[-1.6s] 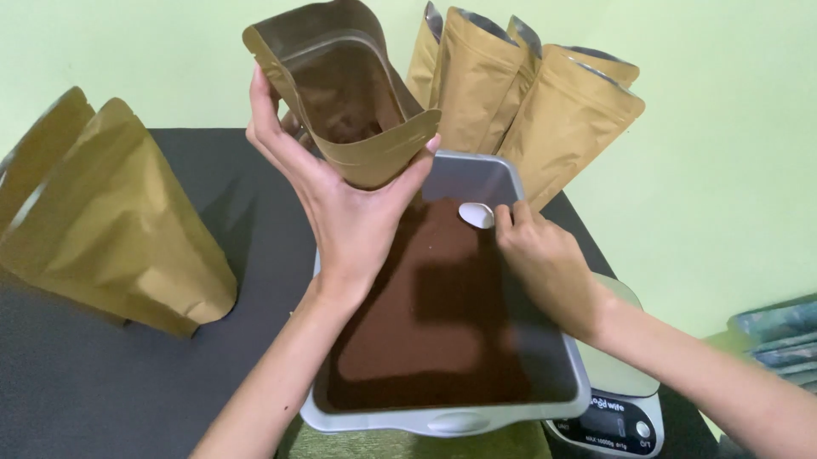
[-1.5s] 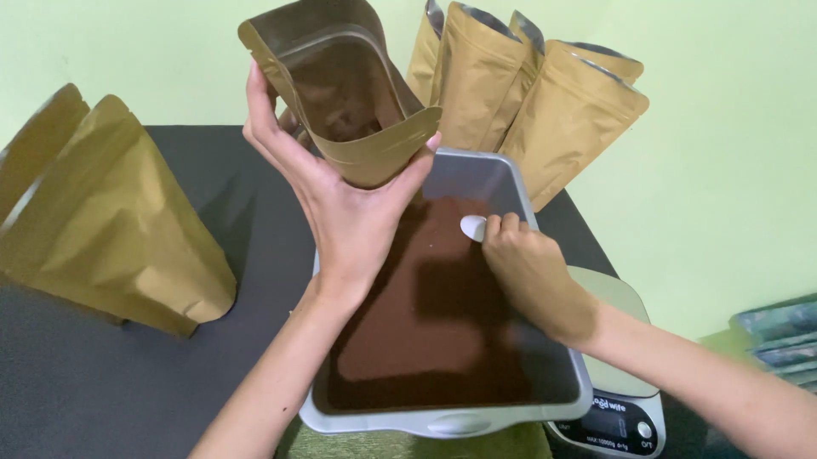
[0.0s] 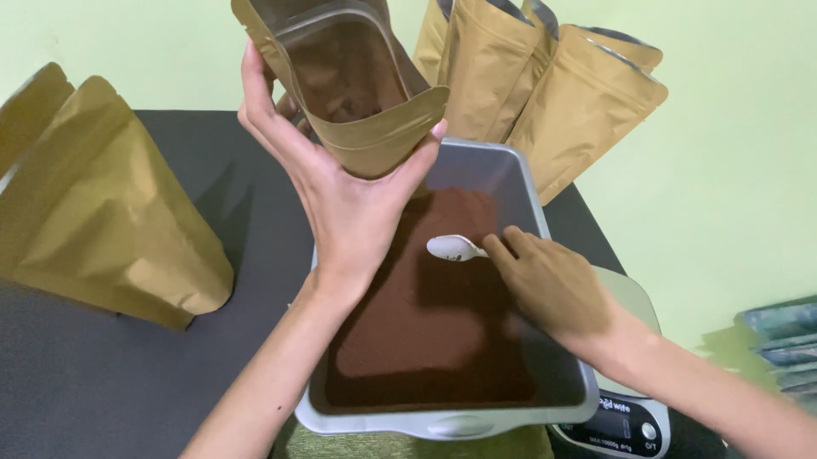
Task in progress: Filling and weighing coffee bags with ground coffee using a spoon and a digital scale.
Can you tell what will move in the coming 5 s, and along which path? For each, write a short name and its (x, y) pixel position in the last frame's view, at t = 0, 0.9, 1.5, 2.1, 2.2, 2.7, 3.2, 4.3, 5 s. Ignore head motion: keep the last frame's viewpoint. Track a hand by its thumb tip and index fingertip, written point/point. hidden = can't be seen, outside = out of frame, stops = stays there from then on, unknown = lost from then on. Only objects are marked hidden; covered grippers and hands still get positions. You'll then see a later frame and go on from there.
open kraft paper coffee pouch: (357, 121) (361, 123) (359, 126) (363, 127) (366, 128) (365, 132) (362, 132) (391, 134) (418, 157)
white plastic spoon: (475, 251) (408, 288) (448, 335) (505, 271) (499, 266) (493, 229) (493, 238) (443, 333) (563, 252)
left hand: (443, 127)/(248, 56) (442, 124)/(251, 57) (442, 127)/(251, 60) (440, 128)/(252, 59) (441, 128)/(253, 59) (441, 130)/(256, 62) (440, 131)/(257, 62) (458, 144)/(308, 62) (471, 170)/(360, 91)
right hand: (530, 276)/(501, 258) (465, 311)/(422, 278) (506, 365)/(447, 323) (567, 262)/(529, 273) (544, 251)/(530, 270) (538, 229)/(517, 240) (538, 238)/(523, 249) (481, 322)/(482, 334) (610, 253)/(602, 265)

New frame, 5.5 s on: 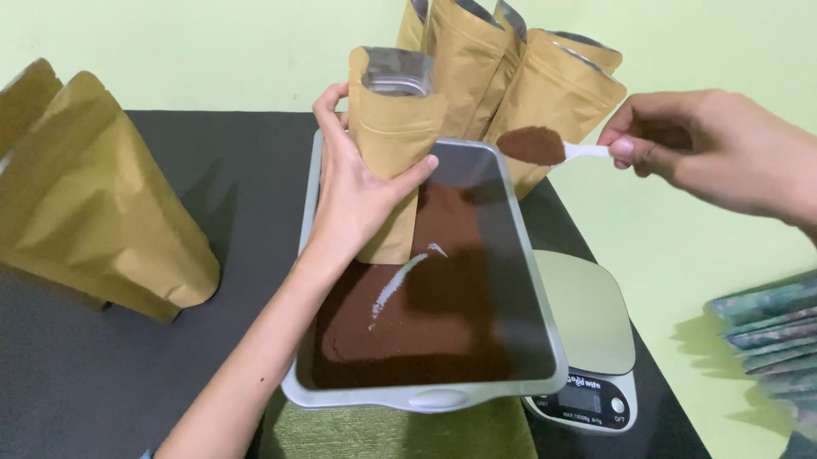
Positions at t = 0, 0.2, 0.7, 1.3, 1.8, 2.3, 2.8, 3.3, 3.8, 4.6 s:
open kraft paper coffee pouch: (393, 150) (404, 160) (420, 178) (382, 132) (362, 117) stops
white plastic spoon: (566, 150) (582, 110) (514, 123) (546, 87) (471, 212) (458, 210) (456, 215) (457, 221) (402, 271) (450, 273)
left hand: (434, 160)/(351, 87) (439, 174)/(371, 96) (453, 210)/(411, 115) (430, 157)/(334, 72) (415, 133)/(293, 54) (418, 133)/(298, 59) (412, 131)/(292, 58) (414, 132)/(292, 58) stops
right hand: (613, 148)/(606, 165) (633, 104)/(630, 123) (572, 110)/(571, 132) (586, 89)/(594, 94) (523, 225)/(499, 217) (487, 198)/(476, 209) (499, 211)/(479, 218) (494, 224)/(477, 227) (440, 275)/(425, 268) (487, 270)/(484, 281)

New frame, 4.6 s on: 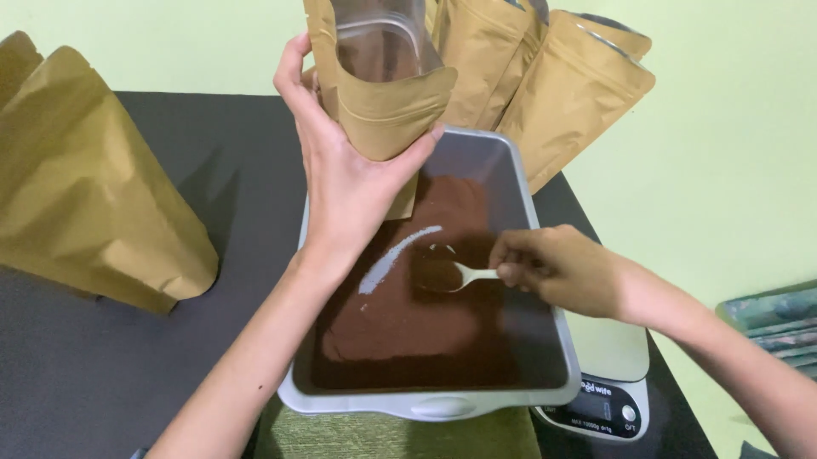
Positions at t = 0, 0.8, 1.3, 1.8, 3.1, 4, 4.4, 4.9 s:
open kraft paper coffee pouch: (380, 105) (416, 162) (428, 175) (393, 117) (396, 128) stops
white plastic spoon: (465, 273) (588, 107) (492, 127) (550, 181) (446, 300) (439, 289) (407, 359) (465, 300)
left hand: (439, 127)/(310, 38) (456, 192)/(387, 87) (467, 215)/(419, 98) (441, 153)/(333, 51) (444, 159)/(339, 65) stops
right hand: (504, 271)/(500, 282) (643, 110)/(648, 140) (553, 129)/(540, 124) (598, 192)/(598, 191) (495, 298)/(480, 306) (497, 302)/(467, 295) (467, 354)/(441, 357) (505, 295)/(497, 305)

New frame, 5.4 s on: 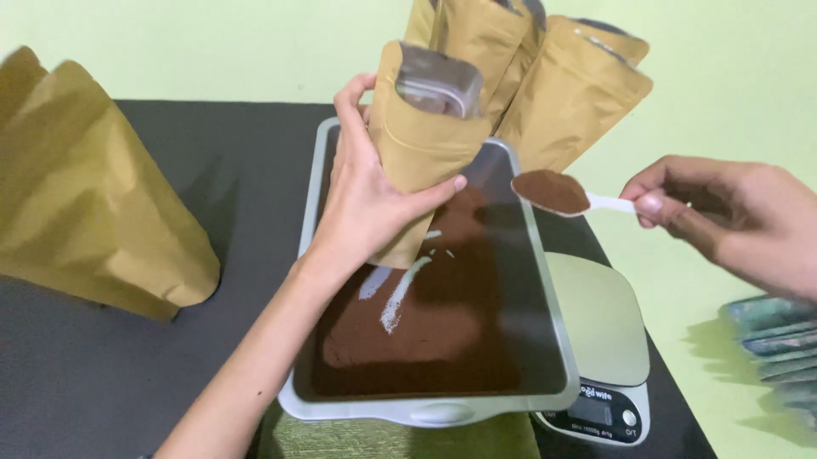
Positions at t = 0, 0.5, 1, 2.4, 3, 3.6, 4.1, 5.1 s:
open kraft paper coffee pouch: (419, 150) (432, 176) (411, 150) (354, 98) (414, 173) (400, 131) (343, 94) (358, 100)
white plastic spoon: (591, 201) (551, 110) (560, 73) (425, 260) (577, 147) (580, 70) (419, 226) (411, 275)
left hand: (464, 182)/(379, 81) (472, 218)/(422, 94) (466, 185)/(380, 64) (417, 119)/(288, 27) (451, 210)/(411, 105) (444, 162)/(351, 56) (413, 114)/(254, 30) (417, 125)/(280, 30)
right hand: (636, 205)/(625, 222) (599, 103)/(585, 126) (613, 97)/(602, 88) (466, 250)/(454, 266) (626, 145)/(610, 175) (607, 99)/(610, 86) (449, 234)/(434, 225) (452, 270)/(442, 280)

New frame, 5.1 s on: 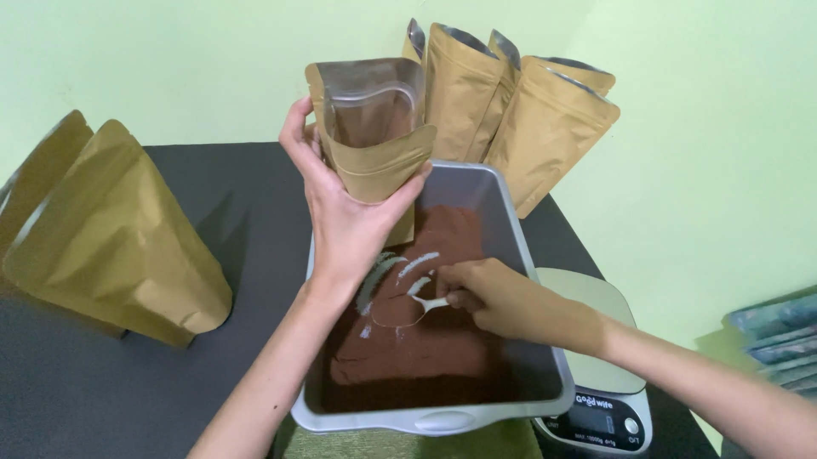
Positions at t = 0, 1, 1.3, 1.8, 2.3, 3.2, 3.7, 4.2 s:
open kraft paper coffee pouch: (375, 153) (427, 223) (431, 223) (411, 202) (478, 215) (522, 432) (634, 457) (728, 284)
white plastic spoon: (425, 305) (539, 189) (488, 179) (533, 314) (525, 374) stops
left hand: (427, 170)/(308, 100) (463, 258)/(423, 161) (467, 260)/(426, 159) (462, 226)/(389, 137) (590, 252)/(430, 130) outside/(449, 447) (474, 326)/(447, 264) (460, 296)/(447, 267)
right hand: (463, 298)/(454, 308) (577, 181)/(578, 207) (551, 183)/(523, 174) (571, 309)/(561, 316) (555, 361)/(543, 302) outside outside (786, 335)/(802, 325)

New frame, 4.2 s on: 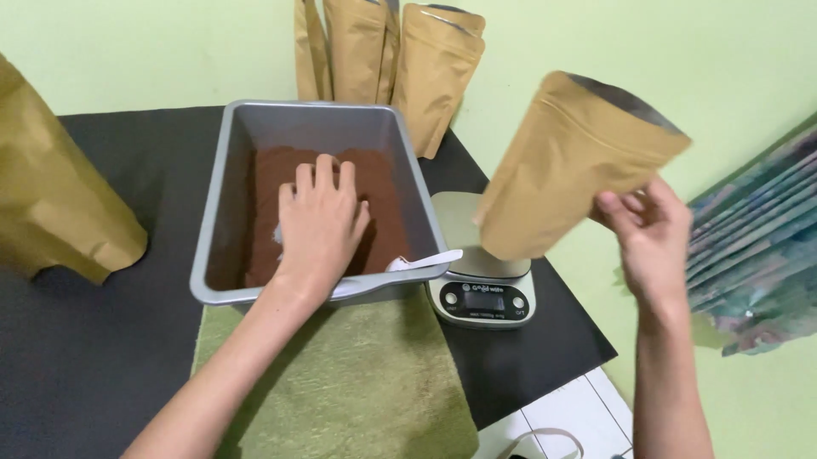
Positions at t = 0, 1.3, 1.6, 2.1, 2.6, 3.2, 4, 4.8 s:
open kraft paper coffee pouch: (568, 166) (512, 158) (512, 158) (512, 158) (512, 158) (503, 63) (298, 56) (295, 58)
white plastic spoon: (421, 263) (421, 263) (421, 263) (421, 263) (421, 263) (421, 263) (421, 278) (381, 177)
left hand: (360, 207)/(342, 179) (364, 219)/(339, 192) (363, 223)/(340, 191) (362, 228)/(339, 194) (380, 199)/(357, 158) (421, 194)/(355, 65) (320, 98)/(221, 29) (312, 97)/(206, 32)
right hand: (602, 191)/(612, 182) (379, 375)/(357, 363) (402, 363)/(372, 335) (403, 358)/(379, 333) (556, 210)/(560, 195) (508, 118)/(510, 94) (431, 278)/(435, 263) (394, 198)/(395, 197)

